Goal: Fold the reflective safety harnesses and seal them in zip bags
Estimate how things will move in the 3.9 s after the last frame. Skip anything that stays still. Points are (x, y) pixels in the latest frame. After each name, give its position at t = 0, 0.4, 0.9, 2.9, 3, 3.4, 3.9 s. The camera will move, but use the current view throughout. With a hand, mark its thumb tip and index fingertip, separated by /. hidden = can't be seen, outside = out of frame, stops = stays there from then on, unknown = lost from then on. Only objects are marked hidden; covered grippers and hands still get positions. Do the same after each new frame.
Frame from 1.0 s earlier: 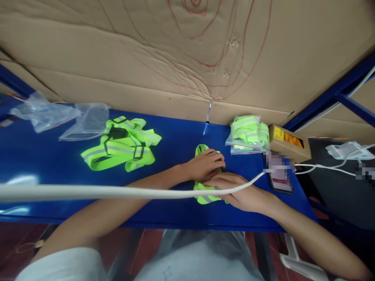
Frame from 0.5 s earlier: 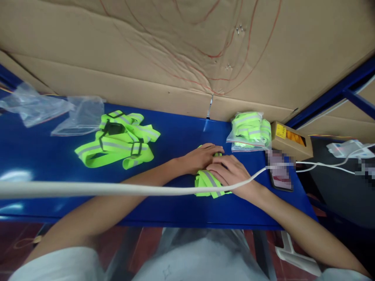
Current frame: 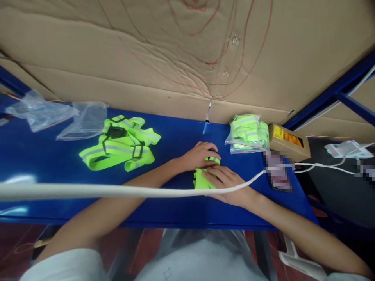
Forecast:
neon green reflective harness: (206, 175) (207, 167) (211, 164) (223, 176) (221, 177) (222, 179) (224, 173)
clear plastic zip bag: (86, 122) (86, 122) (86, 122) (82, 114) (105, 120) (199, 144) (200, 133)
left hand: (217, 164)/(220, 161) (216, 153)/(219, 155) (209, 173)/(205, 159) (72, 123)/(62, 121) unknown
right hand: (206, 196)/(203, 175) (204, 170)/(203, 162) (206, 157)/(204, 146) (216, 173)/(216, 170) (213, 174)/(213, 171) (215, 176)/(212, 172) (218, 162)/(216, 157)

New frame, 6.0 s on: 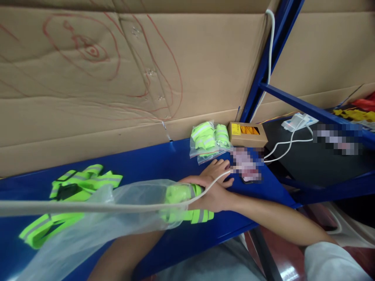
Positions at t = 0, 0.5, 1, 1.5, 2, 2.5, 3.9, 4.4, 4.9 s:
neon green reflective harness: (189, 203) (194, 179) (187, 176) (187, 177) (185, 179) (189, 178) (173, 170) (168, 171) (164, 168)
clear plastic zip bag: (111, 220) (156, 146) (160, 146) (159, 158) (159, 167) (166, 167) (159, 167) (156, 168) (153, 166)
right hand: (181, 212)/(171, 188) (187, 172)/(188, 165) (180, 170)/(183, 167) (183, 174)/(191, 157) (189, 170)/(191, 159) (202, 161)/(197, 158) (183, 176)/(195, 171) (180, 179)/(192, 173) (179, 184)/(188, 170)

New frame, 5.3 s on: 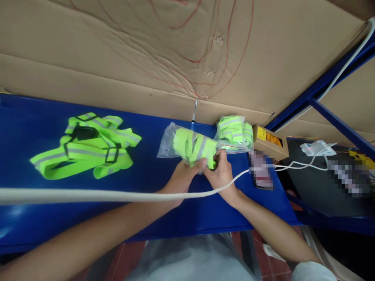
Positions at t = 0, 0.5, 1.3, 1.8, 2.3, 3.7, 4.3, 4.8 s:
neon green reflective harness: (195, 148) (194, 145) (188, 143) (199, 145) (207, 160) (199, 188) (202, 189) (208, 192)
clear plastic zip bag: (187, 145) (192, 144) (191, 145) (199, 148) (207, 157) (198, 183) (201, 185) (207, 188)
left hand: (207, 159)/(209, 153) (209, 159)/(209, 163) (201, 151)/(205, 154) (205, 152)/(204, 162) unknown
right hand: (202, 164)/(214, 160) (203, 165)/(203, 168) (196, 182)/(192, 164) (210, 166)/(207, 151) (220, 166)/(215, 164) (222, 157)/(221, 159) (219, 158)/(217, 159) (225, 157)/(223, 160)

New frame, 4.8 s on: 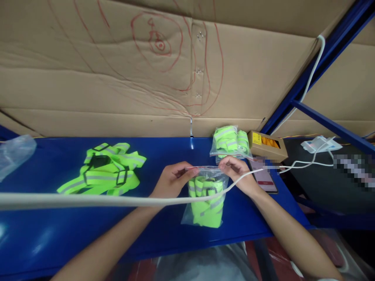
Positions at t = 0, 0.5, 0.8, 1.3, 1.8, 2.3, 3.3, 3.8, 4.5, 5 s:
neon green reflective harness: (206, 201) (205, 209) (206, 213) (208, 206) (202, 205) (203, 203) (189, 156) (202, 145) stops
clear plastic zip bag: (205, 197) (203, 205) (204, 212) (207, 203) (201, 202) (202, 200) (190, 158) (201, 148) stops
clear plastic zip bag: (15, 155) (15, 155) (15, 155) (15, 155) (15, 155) (15, 155) (15, 155) (15, 155) (148, 140) (29, 158)
left hand: (199, 169)/(197, 175) (204, 175)/(199, 179) (207, 180)/(203, 182) (194, 173)/(195, 174) (185, 173)/(194, 167) (194, 167)/(194, 155) (194, 165)/(193, 156) (135, 148)/(144, 137) (122, 144)/(131, 150) (27, 156)/(38, 160)
right hand: (218, 166)/(218, 168) (212, 175)/(212, 176) (208, 178)/(207, 180) (216, 173)/(212, 174) (217, 172)/(211, 172) (213, 173)/(211, 173) (197, 207)/(204, 210) (198, 205)/(204, 209) (199, 198)/(191, 188) (199, 200)/(191, 196)

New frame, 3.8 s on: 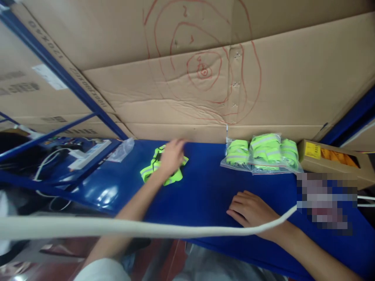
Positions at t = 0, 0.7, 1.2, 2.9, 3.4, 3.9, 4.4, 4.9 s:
neon green reflective harness: (163, 167) (163, 167) (163, 167) (223, 199) (204, 179) (223, 200) (228, 198) (227, 190)
clear plastic zip bag: (121, 151) (192, 144) (133, 150) (136, 160) stops
left hand: (182, 150)/(189, 141) (175, 146)/(180, 150) (132, 149)/(136, 152) (210, 199)/(212, 197) (177, 168)/(176, 165) (226, 182)/(227, 182) (211, 171)/(211, 169) (217, 185)/(225, 176)
right hand: (229, 210)/(234, 216) (229, 203)/(222, 192) (229, 205)/(222, 199) (235, 197)/(224, 194) (238, 203)/(230, 204) (232, 195)/(238, 196) (247, 191)/(245, 183) (231, 203)/(233, 169)

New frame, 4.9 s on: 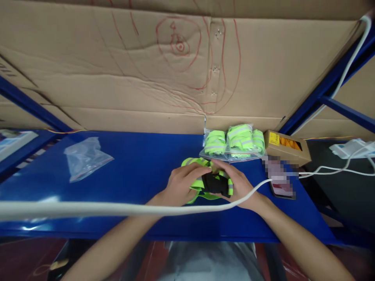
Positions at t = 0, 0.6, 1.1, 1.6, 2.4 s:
neon green reflective harness: (208, 181) (212, 191) (206, 203) (210, 198) (216, 197)
left hand: (198, 178)/(207, 167) (205, 186)/(201, 166) (178, 211)/(199, 176) (181, 192)/(190, 173) (210, 190)/(214, 178)
right hand: (213, 193)/(214, 160) (239, 198)/(211, 168) (230, 189)/(229, 184) (232, 189)/(229, 178) (219, 180)/(220, 172)

